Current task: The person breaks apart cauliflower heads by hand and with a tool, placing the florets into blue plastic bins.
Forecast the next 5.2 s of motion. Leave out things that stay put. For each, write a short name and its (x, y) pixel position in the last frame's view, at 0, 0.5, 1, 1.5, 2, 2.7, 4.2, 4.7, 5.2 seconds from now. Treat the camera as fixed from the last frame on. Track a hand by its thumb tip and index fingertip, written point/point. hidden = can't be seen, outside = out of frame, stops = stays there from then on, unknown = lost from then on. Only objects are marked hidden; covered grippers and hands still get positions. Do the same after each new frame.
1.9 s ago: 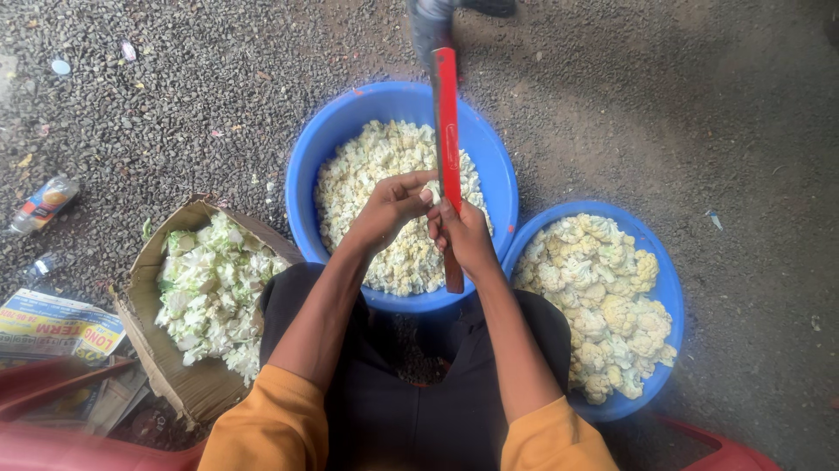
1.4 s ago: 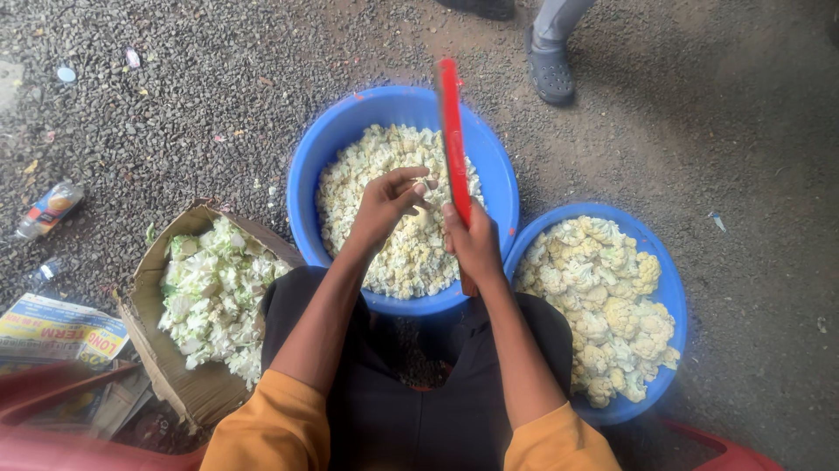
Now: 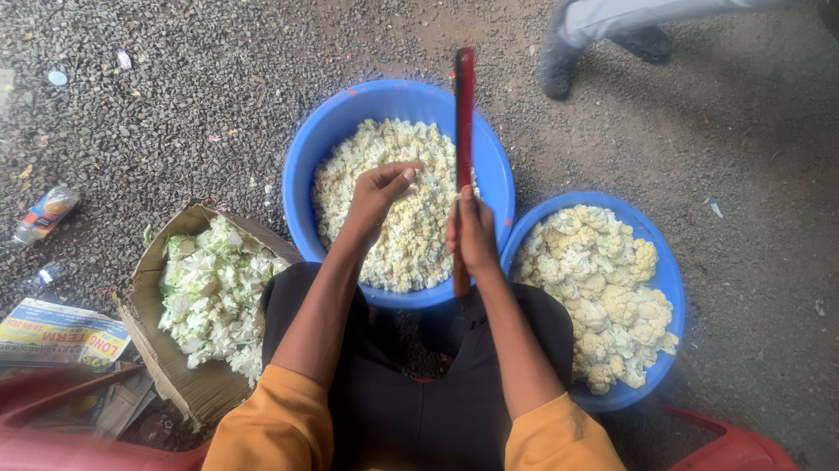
long red knife with wooden handle: (464, 170) (489, 162) (529, 151) (456, 160) (435, 169) (499, 153) (412, 185) (431, 179) (411, 194)
small cauliflower floret: hidden hidden (422, 206) (439, 190) (436, 187) hidden hidden hidden hidden
left hand: (413, 176)/(418, 171) (396, 180)/(395, 175) (426, 215)/(429, 202) (432, 197)/(443, 181) (433, 187)/(441, 182) (451, 230)/(450, 207) (403, 170)/(404, 140) (411, 186)/(400, 128) (412, 180)/(418, 154)
right hand: (468, 190)/(453, 221) (482, 182)/(472, 191) (523, 174)/(498, 188) (463, 194)/(455, 202) (447, 204)/(451, 201) (492, 189)/(480, 196) (416, 215)/(409, 228) (430, 208)/(423, 220) (413, 214)/(408, 236)

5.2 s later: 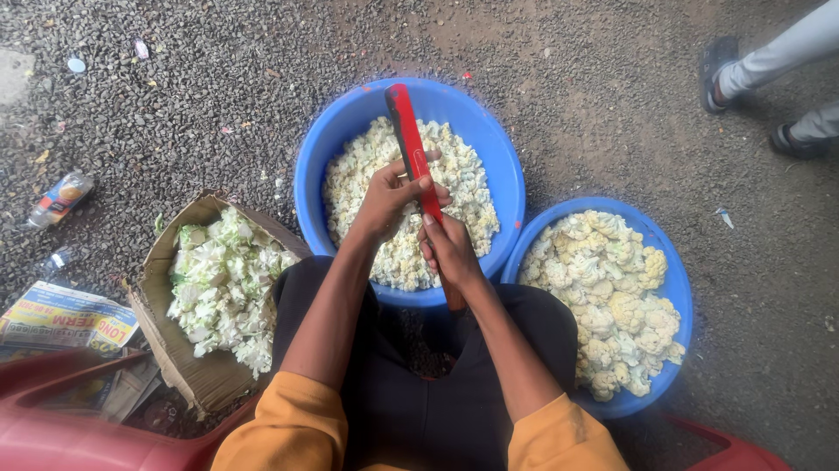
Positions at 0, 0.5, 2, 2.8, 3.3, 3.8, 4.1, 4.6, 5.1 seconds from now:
long red knife with wooden handle: (427, 195) (420, 203) (457, 190) (448, 178) (445, 169) (429, 180) (429, 184) (442, 174) (461, 171)
cauliflower floret: hidden hidden (436, 191) (421, 181) (424, 180) (422, 182) stops
left hand: (430, 181)/(436, 154) (433, 167)/(430, 191) (429, 193)/(433, 175) (422, 187)/(425, 168) (426, 191)/(428, 166) (426, 190)/(429, 177) (427, 194)/(432, 184) (423, 195)/(428, 179) (420, 197)/(423, 170)
right hand: (429, 215)/(423, 237) (425, 211)/(416, 248) (432, 218)/(435, 206) (446, 198)/(434, 208) (448, 203)/(442, 204) (439, 211)/(442, 215) (437, 212)/(438, 210) (438, 203)/(429, 215) (454, 201)/(447, 208)

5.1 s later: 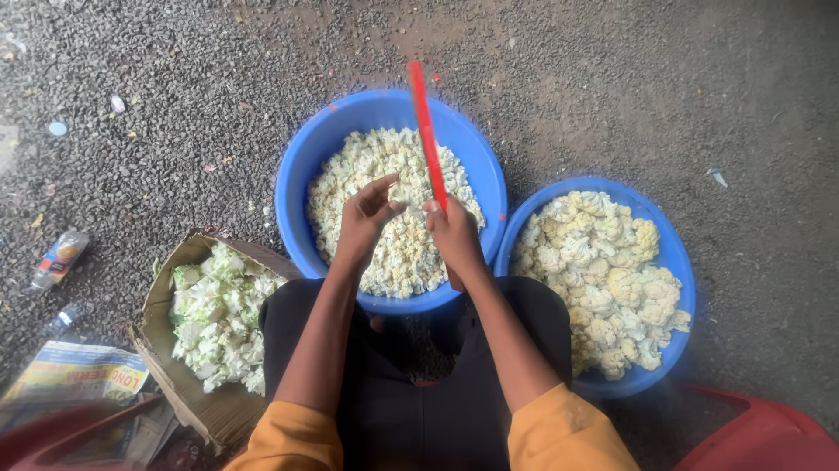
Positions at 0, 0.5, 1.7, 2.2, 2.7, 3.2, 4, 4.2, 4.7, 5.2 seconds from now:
long red knife with wooden handle: (435, 174) (403, 194) (469, 183) (521, 165) (424, 189) (379, 209) (359, 215) (307, 223) (365, 174) (401, 176)
cauliflower floret: hidden hidden hidden hidden (404, 205) (359, 204) (350, 200) (352, 199) (356, 195) (393, 198)
left hand: (398, 206)/(396, 179) (400, 200)/(398, 188) (372, 202)/(378, 187) (475, 237)/(471, 218) (390, 187)/(405, 178) (343, 172)/(374, 163) (326, 169)/(354, 188) (246, 202)/(296, 203) (344, 177)/(355, 164) (385, 186)/(392, 182)
right hand: (433, 205)/(427, 212) (416, 227)/(417, 225) (464, 209)/(456, 215) (504, 191)/(494, 198) (432, 211)/(425, 220) (384, 223)/(387, 241) (364, 217)/(368, 244) (325, 243)/(332, 259) (347, 216)/(359, 187) (388, 217)/(399, 209)

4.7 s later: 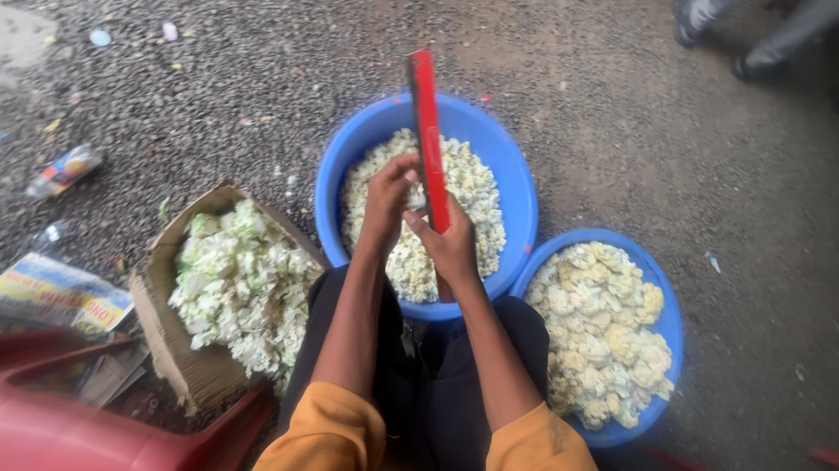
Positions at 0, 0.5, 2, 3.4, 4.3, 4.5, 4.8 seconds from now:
long red knife with wooden handle: (434, 178) (459, 188) (469, 181) (449, 191) (447, 195) (442, 196) (438, 196)
cauliflower floret: (414, 195) (442, 206) (439, 197) (438, 194) (428, 188) (427, 190) (437, 204)
left hand: (409, 175)/(420, 165) (438, 193)/(444, 191) (441, 204)/(444, 186) (444, 200)/(440, 181) (436, 196)/(433, 176) (436, 196)/(435, 181) (443, 210)/(447, 196)
right hand: (407, 214)/(421, 188) (436, 224)/(446, 219) (467, 215)/(459, 214) (451, 221)/(453, 226) (450, 219)/(446, 225) (449, 224)/(446, 225) (446, 225)/(449, 221)

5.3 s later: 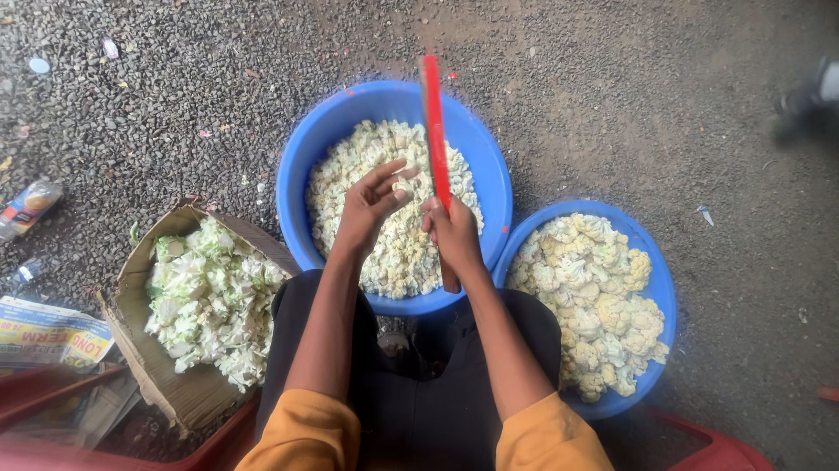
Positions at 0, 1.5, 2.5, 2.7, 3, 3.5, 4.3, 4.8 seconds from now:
long red knife with wooden handle: (439, 173) (428, 190) (472, 216) (473, 230) (474, 247) (475, 249) (440, 260) (398, 242)
cauliflower floret: (405, 187) (420, 204) hidden hidden hidden hidden hidden hidden
left hand: (405, 196)/(404, 162) (432, 213)/(406, 156) (414, 227)/(420, 199) (424, 234)/(431, 214) (442, 272)/(448, 258) (413, 259)/(414, 251) (579, 299)/(587, 285) (566, 291)/(580, 282)
right hand: (434, 200)/(423, 209) (428, 217)/(420, 231) (462, 225)/(452, 235) (456, 244)/(453, 241) (447, 263)/(449, 263) (447, 261)/(444, 259) (425, 277)/(435, 274) (408, 269)/(407, 259)

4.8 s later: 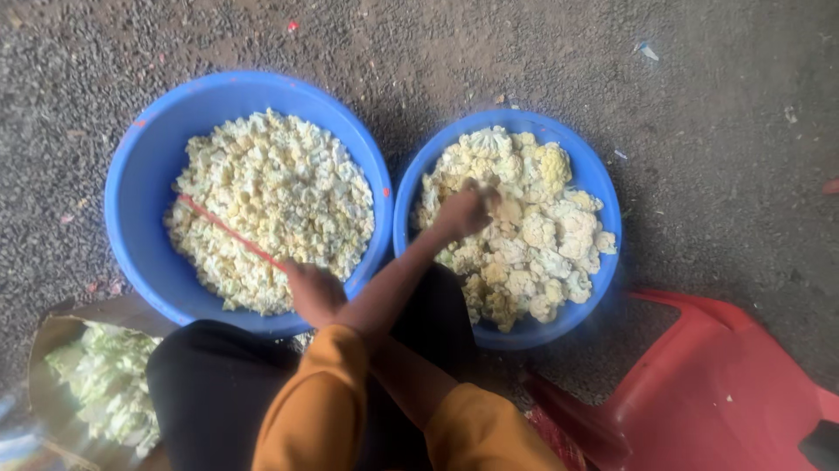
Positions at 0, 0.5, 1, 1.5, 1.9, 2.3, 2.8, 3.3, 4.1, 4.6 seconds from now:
long red knife with wooden handle: (271, 260) (354, 238) (306, 272) (257, 287) (265, 288) (283, 254) (277, 241) (318, 222) (265, 264) (263, 268)
large cauliflower chunk with stalk: (489, 199) (260, 312) (231, 280) (237, 301) (242, 300) (277, 299) (262, 313) (274, 259) (253, 278) (217, 268)
left hand: (484, 218)/(497, 201) (245, 318)/(264, 278) (197, 276)/(214, 256) (186, 290)/(228, 260) (185, 279)/(234, 259) (226, 262)/(271, 273) (195, 273)/(254, 290) (227, 243)/(245, 237) (214, 262)/(245, 230) (184, 268)/(200, 226)
right hand: (295, 281)/(292, 271) (333, 253)/(356, 246) (309, 286)/(308, 275) (282, 333)/(285, 324) (280, 325)/(296, 318) (277, 314)/(289, 290) (274, 312)/(285, 292) (304, 265)/(309, 252) (285, 291)/(287, 298) (284, 296)/(289, 306)

